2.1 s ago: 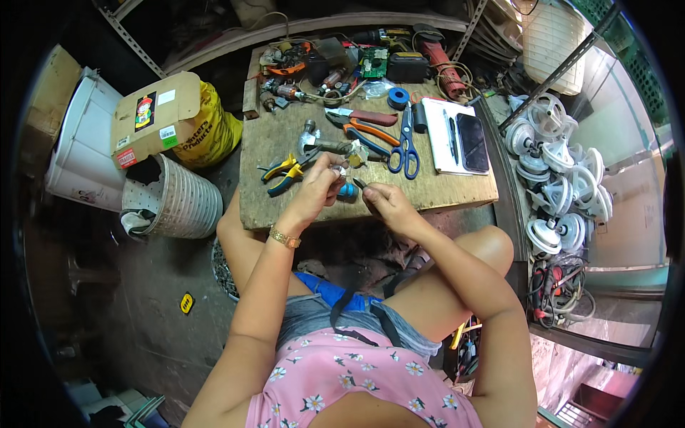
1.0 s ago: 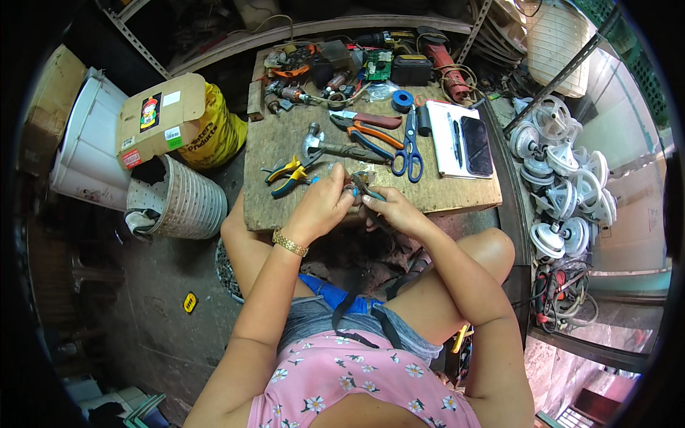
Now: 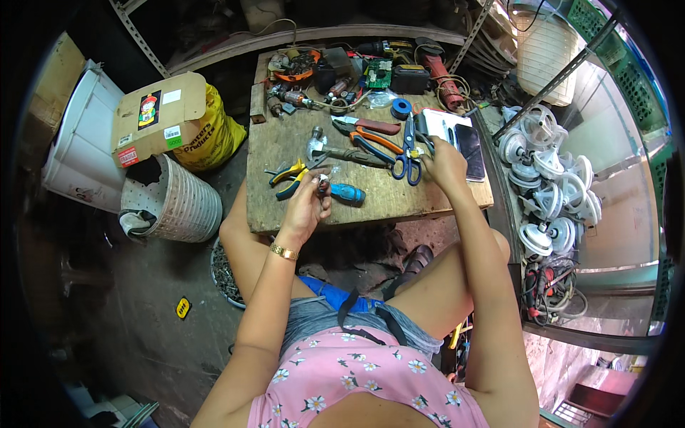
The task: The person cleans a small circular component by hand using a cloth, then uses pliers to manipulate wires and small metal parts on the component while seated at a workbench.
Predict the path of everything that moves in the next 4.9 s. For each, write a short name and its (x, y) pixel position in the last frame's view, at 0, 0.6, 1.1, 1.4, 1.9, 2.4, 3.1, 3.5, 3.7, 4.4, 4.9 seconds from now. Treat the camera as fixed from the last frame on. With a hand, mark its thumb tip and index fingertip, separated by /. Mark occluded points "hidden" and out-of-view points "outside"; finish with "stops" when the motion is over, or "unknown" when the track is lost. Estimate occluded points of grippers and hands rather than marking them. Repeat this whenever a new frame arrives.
small round motor part with copper windings: (323, 183) (307, 184) (316, 184) (314, 184) (326, 178) (310, 190) (317, 200) (322, 202) (320, 196) (309, 179) (313, 181)
dark green-handled pliers: (426, 143) (428, 157) (423, 161) (495, 187) (473, 187) (438, 187) (334, 185) (330, 181) (330, 184) (377, 184) (380, 188)
left hand: (316, 179)/(327, 170) (296, 182)/(307, 168) (300, 183)/(312, 176) (307, 188)/(314, 169) (317, 185)/(327, 165) (291, 187)/(310, 186) (315, 206)/(319, 186) (313, 205)/(322, 189) (315, 201)/(324, 189) (299, 184)/(303, 174) (316, 188)/(302, 172)
right hand: (423, 157)/(430, 142) (432, 166)/(437, 155) (421, 173)/(429, 159) (484, 196)/(498, 181) (487, 390)/(489, 388) (429, 197)/(425, 178) (331, 198)/(330, 181) (331, 195)/(324, 181) (334, 196)/(327, 182) (383, 187)/(387, 168) (321, 185)/(325, 186)

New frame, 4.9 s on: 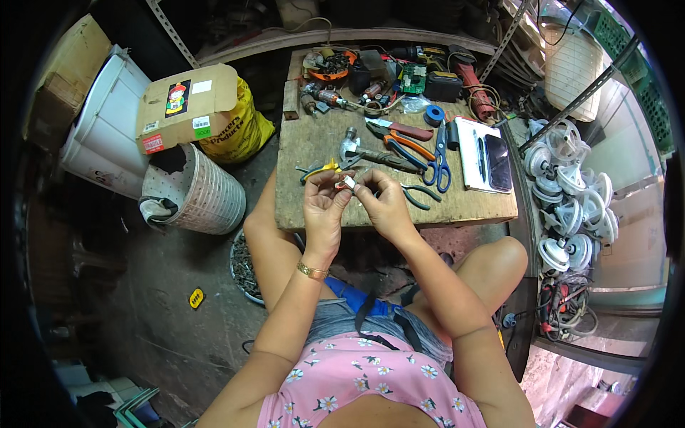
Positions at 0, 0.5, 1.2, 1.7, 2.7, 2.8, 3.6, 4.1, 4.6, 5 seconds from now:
small round motor part with copper windings: (346, 183) (344, 176) (318, 160) (338, 169) (327, 180) (329, 181) (318, 173) (328, 178) (337, 184) (346, 186)
dark green-handled pliers: (416, 194) (416, 194) (416, 194) (416, 194) (416, 194) (410, 189) (424, 186) (380, 200) (368, 195) (375, 198)
left hand: (349, 190)/(335, 173) (345, 180)/(331, 167) (317, 164)/(319, 152) (332, 174)/(334, 158) (336, 193)/(313, 165) (338, 196)/(314, 168) (312, 185)/(309, 156) (336, 193)/(323, 160) (345, 196)/(336, 165) (358, 188)/(352, 173)
right hand: (353, 187)/(357, 188) (353, 190)/(362, 182) (343, 185)/(354, 174) (349, 180)/(351, 171) (344, 196)/(345, 188) (378, 189)/(387, 175) (427, 183)/(415, 172) (389, 217)/(378, 214) (387, 212)/(377, 193) (387, 209)/(386, 199)

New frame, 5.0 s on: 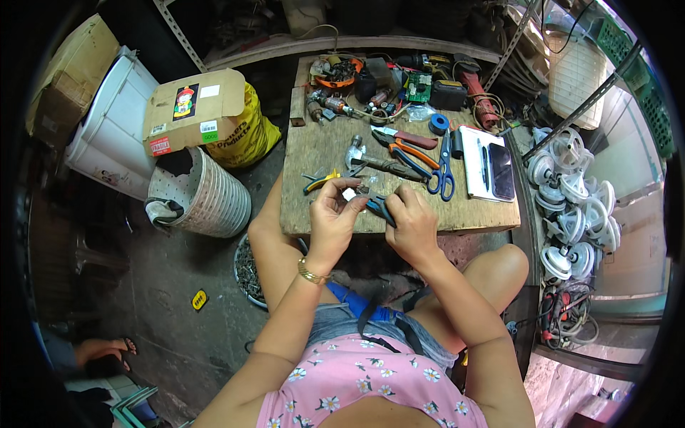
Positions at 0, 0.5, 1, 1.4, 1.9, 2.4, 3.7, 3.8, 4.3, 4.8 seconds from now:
small round motor part with copper windings: (351, 194) (346, 204) (343, 212) stops
dark green-handled pliers: (380, 207) (422, 162) (416, 166) (416, 177) (410, 186) (411, 205) hidden hidden (417, 205) (417, 205)
translucent plastic tub: (305, 16) (305, 16) (305, 16) (305, 16) (305, 16) (305, 9) (320, 125) (314, 130) (313, 130) (310, 121)
white cloth: hidden hidden hidden hidden hidden hidden (320, 104) (306, 119) (294, 114) (309, 95)
left hand: (363, 196)/(358, 181) (355, 203)/(359, 193) (396, 194)/(396, 187) (396, 181)/(390, 169) (409, 152)/(403, 152) outside (305, 165)/(321, 158) (304, 170)/(319, 164) (302, 158)/(302, 145) (305, 110)/(299, 96)
right hand: (391, 217)/(390, 207) (420, 181)/(419, 174) (436, 160)/(411, 173) (422, 170)/(413, 182) (412, 182)/(413, 194) (411, 201)/(414, 206) (322, 146)/(306, 118) (320, 154)/(301, 127) (309, 121)/(315, 110) (322, 94)/(322, 89)

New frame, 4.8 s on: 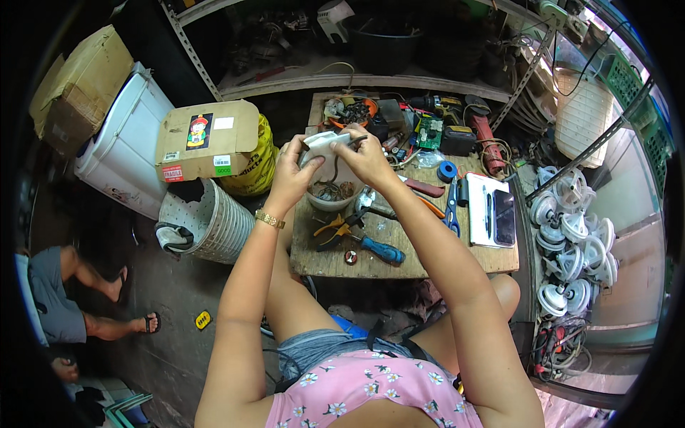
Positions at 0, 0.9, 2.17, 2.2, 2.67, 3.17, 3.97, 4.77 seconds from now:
white cloth: (324, 144) (289, 141) (415, 93) (421, 91) (436, 89) (369, 12) hidden (376, 28)
left hand: (320, 159)/(314, 144) (262, 139)/(276, 125) (405, 89)/(401, 77) (406, 85)/(401, 73) (425, 84)/(423, 76) (363, 22)/(372, 17) (391, 53)/(393, 29) (331, 190)/(331, 189)
right hand: (338, 146)/(337, 138) (301, 161)/(305, 131) (435, 95)/(446, 85) (434, 99)/(448, 84) (447, 90)/(449, 84) (470, 171)/(474, 158) (474, 206)/(474, 197) (463, 228)/(462, 224)

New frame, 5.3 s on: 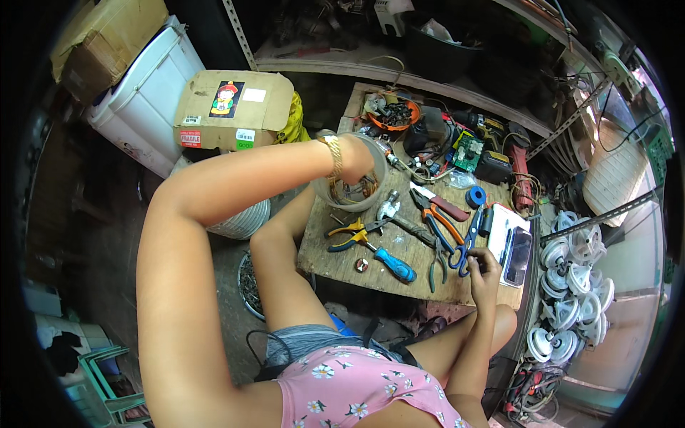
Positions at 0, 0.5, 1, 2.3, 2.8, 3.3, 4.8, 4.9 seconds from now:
translucent plastic tub: (350, 177) (350, 177) (350, 177) (350, 177) (350, 177) (350, 177) (370, 185) (369, 179)
bunch of yellow and blue wires: (351, 186) (361, 152) (347, 143) (332, 92) (401, 118) (453, 142) (436, 183) (436, 183)
left hand: (349, 181)/(351, 172) (351, 161)/(348, 142) (334, 143)/(330, 133) (304, 91)/(317, 103) (377, 106)/(375, 106) (451, 128)/(445, 113) (362, 170)/(360, 168) (359, 166)/(358, 163)
right hand: (470, 258)/(470, 254) (375, 161)/(375, 133) (379, 156)/(370, 143) (359, 160)/(354, 137) (417, 140)/(419, 87) (470, 138)/(469, 135) (384, 185)/(395, 156) (383, 181)/(393, 154)

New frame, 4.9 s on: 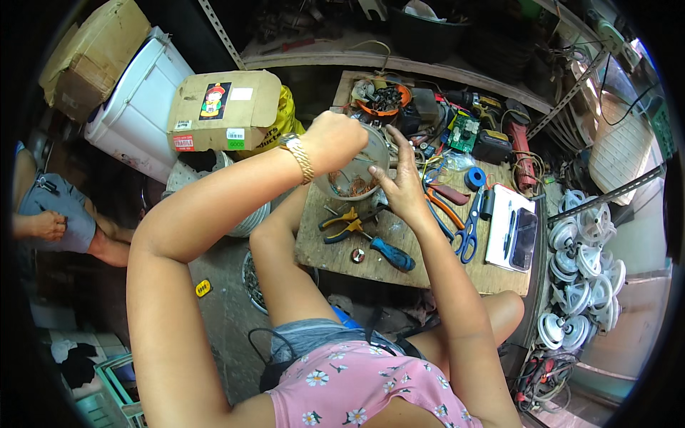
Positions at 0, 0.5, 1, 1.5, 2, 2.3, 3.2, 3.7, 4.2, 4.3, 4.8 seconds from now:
translucent plastic tub: (352, 166) (345, 162) (345, 162) (328, 182) (337, 184) (336, 182) (331, 192) (321, 198) (329, 196) (333, 193) (339, 208)
left hand: (347, 153)/(347, 151) (362, 160)/(360, 138) (357, 176)/(355, 164) (350, 181)/(350, 171) (350, 191)/(355, 186) (342, 195)/(348, 188) (328, 199)/(334, 191) (349, 195)/(356, 185) (346, 191)/(343, 184) (347, 189)/(343, 182) (355, 184)/(348, 180)
right hand: (373, 168)/(382, 138) (370, 162)/(373, 154) (435, 148)/(441, 145) (364, 184)/(369, 147) (371, 188)/(373, 153) (370, 185)/(373, 152) (366, 189)/(366, 155) (360, 190)/(360, 155) (361, 185)/(361, 154) (364, 186)/(365, 154) (367, 199)/(368, 168)

